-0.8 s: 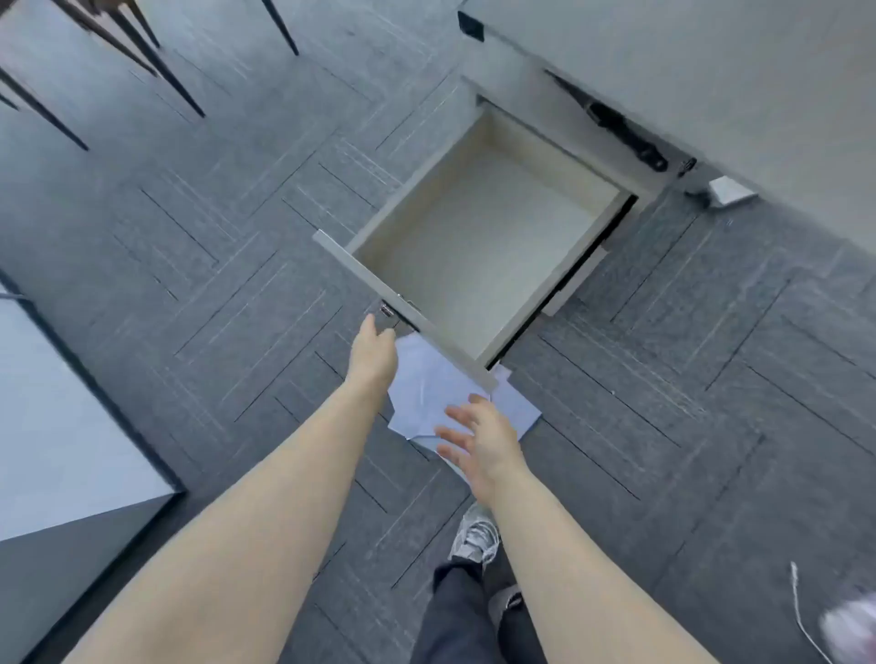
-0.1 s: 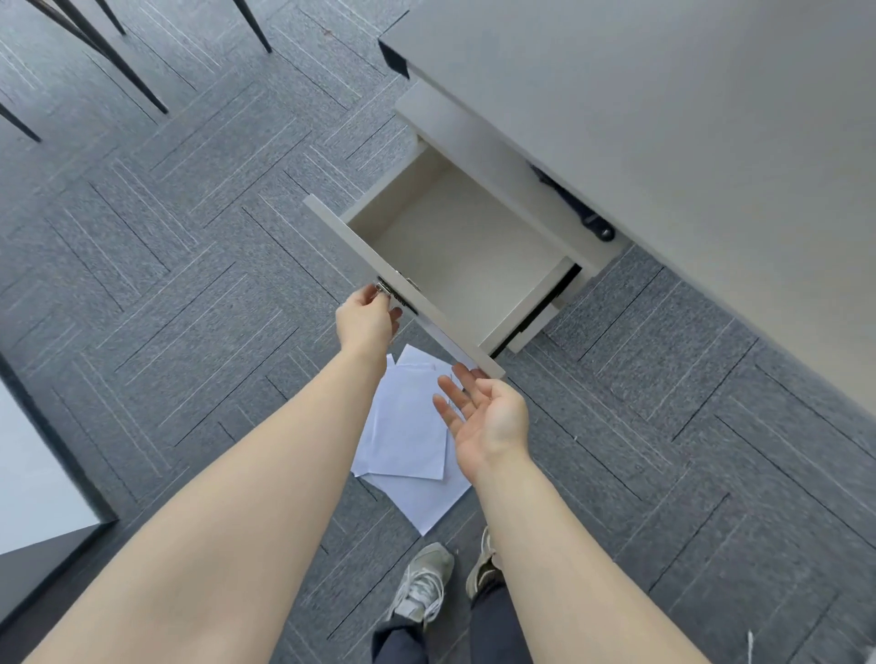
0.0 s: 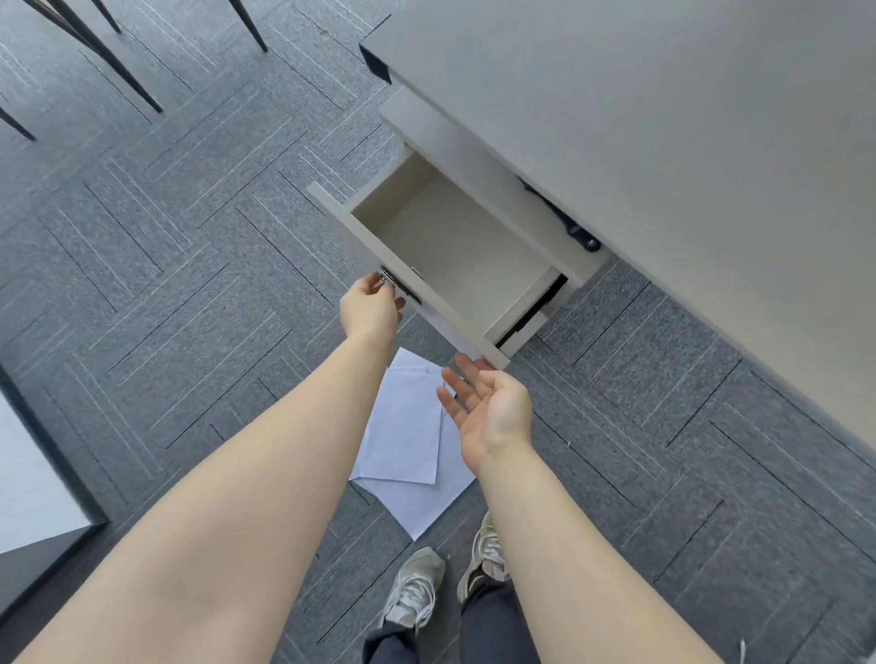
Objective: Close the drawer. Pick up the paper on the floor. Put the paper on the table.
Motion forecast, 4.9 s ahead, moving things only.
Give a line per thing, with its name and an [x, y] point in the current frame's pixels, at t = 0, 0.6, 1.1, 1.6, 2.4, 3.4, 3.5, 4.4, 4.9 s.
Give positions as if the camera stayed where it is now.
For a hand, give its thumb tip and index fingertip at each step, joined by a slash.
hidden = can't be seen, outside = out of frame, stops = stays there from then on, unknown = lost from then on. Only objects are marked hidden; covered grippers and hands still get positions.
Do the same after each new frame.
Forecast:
light grey cabinet drawer: [441, 255] [496, 222] [499, 200] [479, 198] [479, 198] [479, 198] [479, 198] [479, 198] hidden
stack of white paper sheets: [413, 441] [413, 441] [413, 441] [413, 441] [413, 441] [395, 407] [384, 394] outside outside
left hand: [388, 287]/[380, 274] [468, 223]/[459, 211] [462, 209]/[453, 212] [471, 232]/[458, 229] [340, 414]/[334, 421] [372, 411]/[373, 399] [357, 403]/[358, 391] outside outside
right hand: [479, 380]/[470, 360] [556, 304]/[550, 281] [552, 297]/[551, 280] [549, 291]/[555, 274] [449, 483]/[450, 490] [407, 426]/[415, 422] [401, 419]/[405, 412] outside outside

